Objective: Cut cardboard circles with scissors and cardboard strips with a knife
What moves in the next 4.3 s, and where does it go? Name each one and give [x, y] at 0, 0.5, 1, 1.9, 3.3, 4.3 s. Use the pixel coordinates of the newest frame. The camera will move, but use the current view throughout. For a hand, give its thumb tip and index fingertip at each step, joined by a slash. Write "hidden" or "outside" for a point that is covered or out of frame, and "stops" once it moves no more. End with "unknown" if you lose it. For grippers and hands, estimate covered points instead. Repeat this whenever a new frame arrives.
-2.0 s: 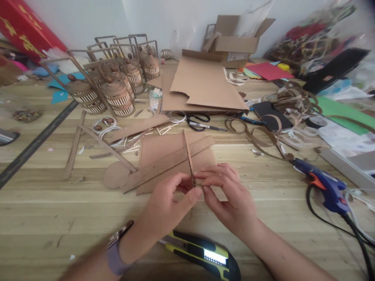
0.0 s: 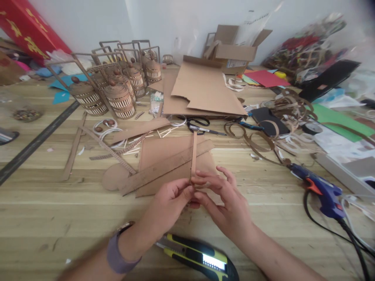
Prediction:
narrow corrugated cardboard strip: [194, 165] [197, 174] [195, 173] [197, 178] [196, 183] [193, 186]
left hand: [203, 185]/[209, 187] [206, 193]/[210, 189] [205, 190]/[211, 190] [207, 196]/[212, 189] [206, 192]/[212, 189] [203, 186]/[207, 188]
right hand: [198, 188]/[196, 186] [211, 180]/[208, 184] [204, 186]/[197, 188] [212, 183]/[203, 183] [212, 181]/[206, 181] [201, 187]/[197, 187]

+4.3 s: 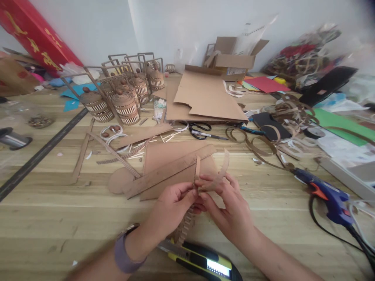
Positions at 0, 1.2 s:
right hand: [203, 190]/[199, 191] [211, 186]/[204, 185]

